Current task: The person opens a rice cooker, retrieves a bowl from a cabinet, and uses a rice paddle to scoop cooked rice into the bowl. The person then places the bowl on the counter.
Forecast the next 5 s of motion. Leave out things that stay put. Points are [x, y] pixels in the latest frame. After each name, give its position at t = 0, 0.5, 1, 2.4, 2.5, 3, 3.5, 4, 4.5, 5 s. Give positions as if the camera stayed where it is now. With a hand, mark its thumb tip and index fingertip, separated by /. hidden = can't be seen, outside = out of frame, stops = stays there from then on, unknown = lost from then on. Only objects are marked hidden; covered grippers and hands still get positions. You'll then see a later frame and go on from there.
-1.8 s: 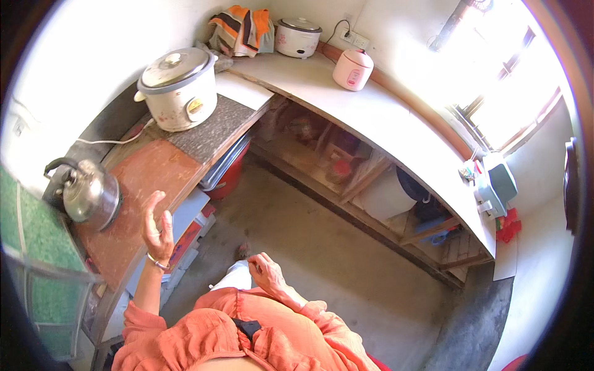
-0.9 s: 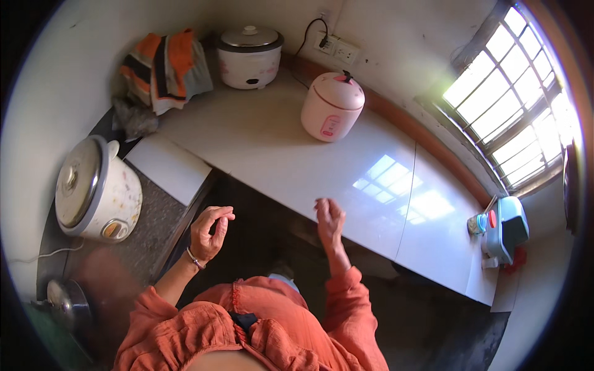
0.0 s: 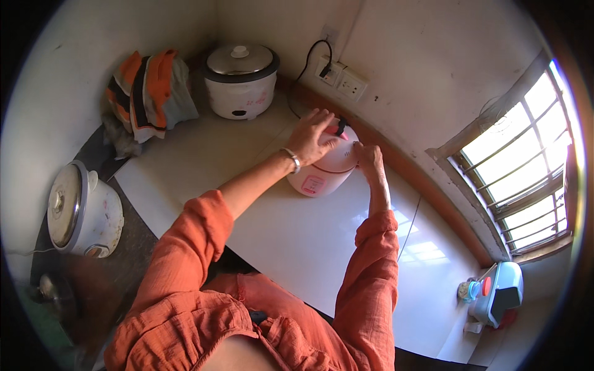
pink rice cooker lid: [334, 144] [330, 144] [324, 144] [394, 222] [393, 224] [393, 223] [392, 221] [283, 241] [180, 268] [145, 271]
left hand: [332, 141]/[329, 116] [328, 133]/[318, 112] [306, 128]/[303, 123] [254, 209]/[257, 207] unknown
right hand: [357, 143]/[358, 156] [355, 140]/[360, 129] [338, 136]/[333, 127] [391, 234]/[388, 228] [388, 238]/[388, 230] [389, 233]/[384, 228] [386, 234]/[386, 220] [301, 266]/[290, 247] [200, 282]/[193, 267] [158, 271]/[150, 264]

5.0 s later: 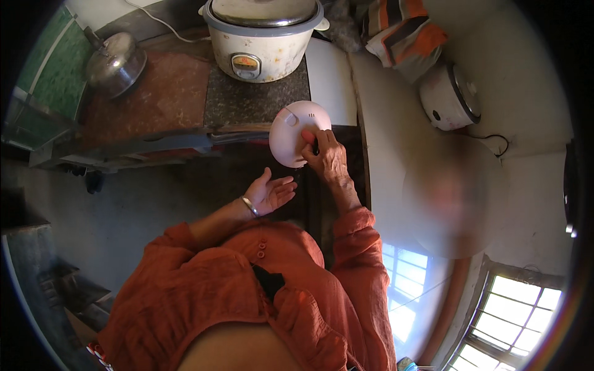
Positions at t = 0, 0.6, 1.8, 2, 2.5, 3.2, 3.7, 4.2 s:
small pink rice cooker: [450, 195] [450, 195] [450, 195] [450, 195] [450, 196] [429, 198] stops
pink rice cooker lid: [300, 134] [344, 104] [347, 93] stops
left hand: [267, 166]/[293, 178] [289, 175]/[303, 180] [335, 177]/[343, 178] [398, 173]/[400, 172] [451, 179]/[445, 173] [393, 189]/[388, 177] [284, 208]/[290, 194] [145, 207]/[142, 200]
right hand: [311, 146]/[311, 134] [345, 101]/[352, 101] [460, 225]/[467, 229] [449, 229]/[448, 224] [453, 221]/[451, 211] [414, 233]/[416, 226] [284, 197]/[275, 192] [125, 209]/[124, 209]

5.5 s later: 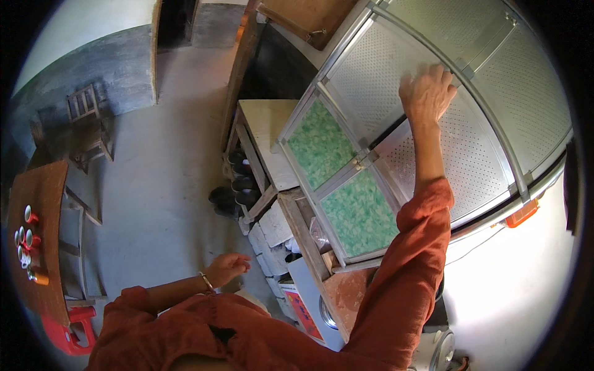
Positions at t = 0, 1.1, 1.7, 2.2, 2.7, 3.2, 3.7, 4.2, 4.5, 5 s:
perforated metal cabinet door: [369, 82] [299, 36] [288, 39] [297, 33] [305, 34] stops
perforated metal cabinet door: [450, 158] [454, 167] [474, 212] [468, 266] stops
white ceramic bowl: hidden [400, 104] [400, 104] [400, 104] [400, 104] [407, 119] [408, 118] [414, 115] [396, 91] [328, 104]
left hand: [244, 268]/[250, 259] [289, 91]/[276, 61] [319, 87]/[317, 64] [309, 76]/[312, 58] [297, 68]/[299, 52] [293, 71]/[297, 56] [293, 71]/[297, 57] [296, 74]/[302, 60] [313, 89]/[321, 77] [309, 118]/[325, 107]
right hand: [413, 74]/[423, 67] [376, 127]/[384, 118] [371, 175]/[383, 175] [376, 207]/[382, 204] [403, 130]/[407, 133] [406, 131]/[419, 132] [404, 127]/[416, 132] [413, 123]/[417, 129] [394, 114]/[399, 113] [309, 132]/[322, 129]

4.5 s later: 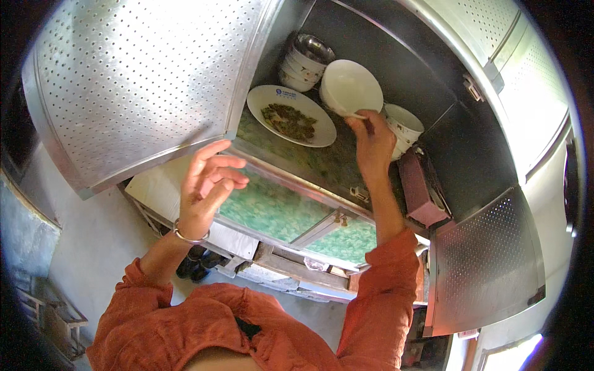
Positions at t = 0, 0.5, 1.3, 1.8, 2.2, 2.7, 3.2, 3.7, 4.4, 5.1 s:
perforated metal cabinet door: [139, 79] [139, 79] [139, 79] [139, 79] [131, 78] [246, 162] [357, 127] stops
perforated metal cabinet door: [484, 262] [484, 262] [484, 262] [484, 262] [488, 263] [477, 249] [439, 199] stops
white ceramic bowl: [351, 89] [286, 208] [188, 238] [177, 219] [183, 207] [275, 294] [321, 323] [364, 337] [355, 337] [393, 360]
left hand: [233, 182]/[226, 141] [277, 254]/[258, 176] [150, 273]/[173, 209] [147, 249]/[161, 196] [155, 241]/[160, 190] [252, 315]/[234, 227] [296, 341]/[299, 249] [349, 357]/[363, 283] [344, 352]/[349, 289] [397, 348]/[389, 342]
right hand: [353, 121]/[359, 116] [279, 252]/[293, 237] [321, 249]/[309, 248] [357, 280]/[350, 271] [401, 312]/[418, 305] [374, 318]/[403, 307] [364, 331]/[374, 319] [366, 352]/[369, 344] [348, 348]/[347, 340] [384, 369]/[381, 361]

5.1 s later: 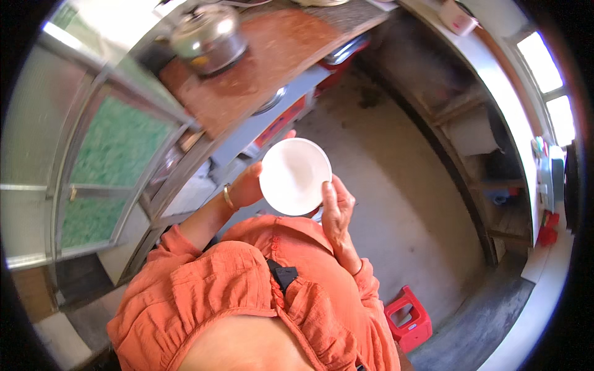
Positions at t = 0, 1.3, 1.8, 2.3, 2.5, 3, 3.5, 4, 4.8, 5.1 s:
white ceramic bowl: [295, 176] [405, 112] [317, 185] [243, 238] [228, 239] [227, 214] [297, 196] [407, 142] [459, 53] [458, 39]
cream plastic rice paddle: hidden hidden hidden hidden hidden hidden [330, 138] [419, 128] [482, 52] [479, 27]
left hand: [261, 164]/[294, 140] [397, 110]/[387, 99] [296, 217]/[300, 180] [231, 273]/[231, 231] [221, 275]/[215, 232] [217, 249]/[220, 209] [263, 217]/[280, 178] [395, 139]/[388, 131] [452, 37]/[450, 48] [451, 24]/[448, 35]
right hand: [327, 182]/[318, 171] [425, 100]/[404, 110] outside/[255, 29] unknown

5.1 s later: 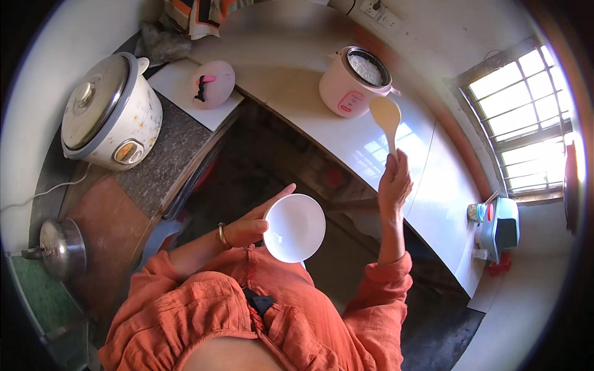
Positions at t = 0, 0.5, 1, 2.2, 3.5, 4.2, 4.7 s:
white ceramic bowl: [293, 227] [348, 155] [367, 121] [376, 121] [365, 86] [364, 104] [370, 107]
cream plastic rice paddle: [388, 125] [389, 71] [380, 73] [376, 89] [378, 81] [387, 62] [369, 64]
left hand: [267, 223]/[294, 190] [335, 146]/[327, 123] [360, 113]/[336, 95] [376, 121]/[335, 87] [341, 65]/[355, 79] [348, 88]/[343, 85] [360, 91]/[338, 85]
right hand: [392, 158]/[395, 150] [411, 87]/[404, 77] [404, 83]/[397, 76] [387, 91]/[383, 90] [404, 98]/[405, 87] [408, 78]/[406, 68] [390, 75]/[385, 66]

